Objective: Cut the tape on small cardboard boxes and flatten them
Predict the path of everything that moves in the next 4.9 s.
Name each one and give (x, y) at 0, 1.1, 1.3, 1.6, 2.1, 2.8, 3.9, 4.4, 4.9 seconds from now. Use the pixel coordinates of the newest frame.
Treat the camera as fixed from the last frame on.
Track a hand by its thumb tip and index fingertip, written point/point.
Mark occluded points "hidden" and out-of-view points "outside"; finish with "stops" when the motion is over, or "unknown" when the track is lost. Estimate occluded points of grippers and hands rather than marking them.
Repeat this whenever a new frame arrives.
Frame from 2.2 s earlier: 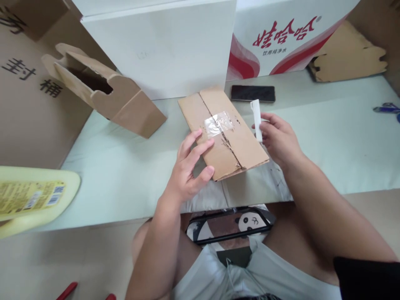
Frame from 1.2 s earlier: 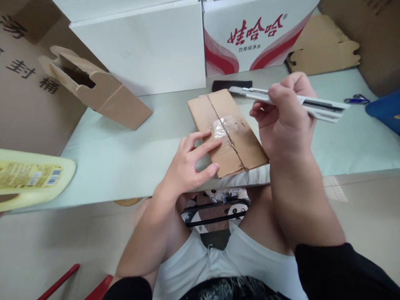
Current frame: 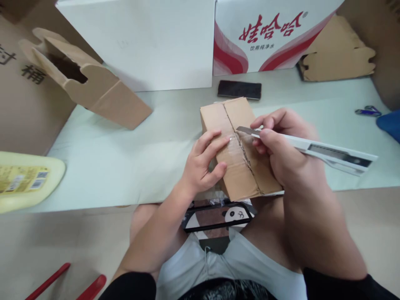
white utility knife: (306, 148) (286, 156) (282, 155) (282, 156) (288, 159) (287, 159) (289, 161) (287, 162) (302, 163)
right hand: (256, 134)/(262, 136) (247, 146)/(248, 138) (245, 146)/(244, 139) (246, 148)/(245, 140) (251, 151)/(248, 141) (248, 151)/(249, 143) (250, 154)/(256, 148) (248, 153)/(252, 147) (255, 155)/(262, 151)

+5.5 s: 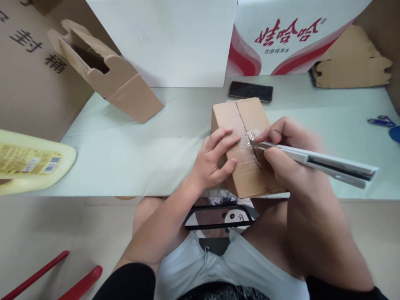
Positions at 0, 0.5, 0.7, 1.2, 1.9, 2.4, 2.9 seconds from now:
small taped cardboard box: (246, 148) (245, 148) (246, 148) (247, 148) (227, 134) (210, 127) (208, 130)
white utility knife: (314, 161) (320, 160) (314, 162) (327, 160) (321, 133) (258, 143) (251, 135)
left hand: (236, 164)/(242, 138) (236, 164)/(241, 139) (236, 164)/(243, 138) (236, 164)/(242, 139) (205, 144)/(209, 127) (179, 130)/(175, 127) (167, 128)/(169, 128)
right hand: (266, 152)/(276, 150) (269, 153)/(279, 152) (264, 154)/(274, 153) (270, 155)/(281, 156) (297, 121)/(308, 117) (255, 142)/(251, 134) (250, 143)/(243, 141)

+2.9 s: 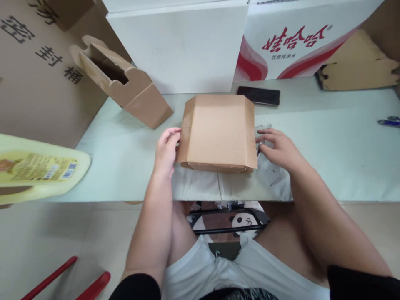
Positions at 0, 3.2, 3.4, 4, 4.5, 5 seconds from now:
small taped cardboard box: (219, 133) (233, 167) (240, 161) (227, 119) (222, 108) (223, 95)
right hand: (260, 146)/(253, 143) (268, 145)/(273, 146) (272, 135)/(275, 144) (322, 119)/(277, 126) (257, 153)/(247, 145) (252, 147)/(247, 138)

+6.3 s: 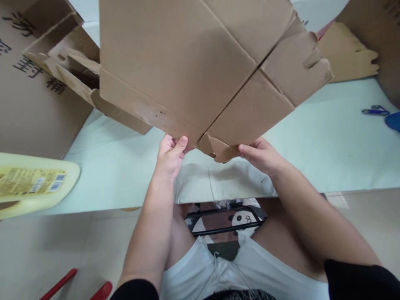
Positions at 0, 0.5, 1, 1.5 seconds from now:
small taped cardboard box: (203, 71) (185, 75) (181, 84) (180, 83)
right hand: (237, 147)/(230, 144) (225, 156)/(220, 155) (225, 157)/(222, 157) (223, 150)/(222, 155)

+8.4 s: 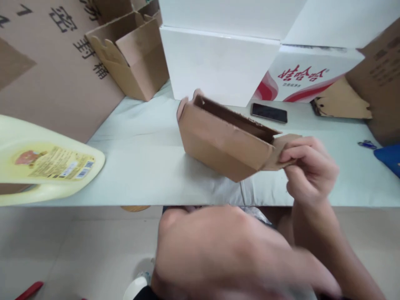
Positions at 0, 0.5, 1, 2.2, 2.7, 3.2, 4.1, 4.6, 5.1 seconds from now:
small cardboard box with notched flaps: (228, 140) (257, 139) (259, 139) (270, 147) (264, 148) (258, 148) (242, 139) (275, 119) (264, 156)
left hand: outside/(332, 295) (222, 129)/(208, 105) (215, 133)/(223, 132) (234, 147)/(234, 156) (243, 155)/(232, 156) (235, 142)/(222, 116) (207, 133)/(206, 131) (229, 147)/(226, 143) (234, 179)/(239, 176)
right hand: (284, 161)/(279, 165) (302, 145)/(302, 151) (299, 147)/(289, 143) (298, 162)/(296, 145) (293, 174)/(274, 138) unknown

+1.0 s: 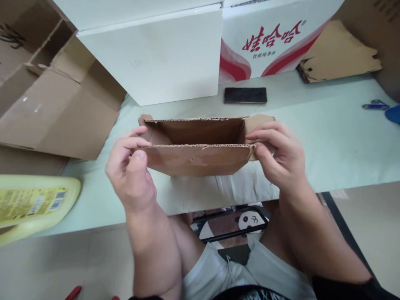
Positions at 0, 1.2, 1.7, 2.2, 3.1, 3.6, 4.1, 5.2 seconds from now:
small cardboard box with notched flaps: (200, 146) (211, 155) (207, 156) (209, 154) (197, 144) (214, 118) (225, 158) (216, 152)
left hand: (142, 154)/(150, 150) (167, 164)/(171, 174) (171, 175)/(175, 172) (179, 154)/(154, 128) (155, 147)/(155, 143) (187, 155)/(186, 149) (206, 184)/(213, 179) (184, 145)/(188, 143)
right hand: (257, 143)/(243, 141) (248, 167)/(244, 145) (241, 184)/(225, 138) unknown

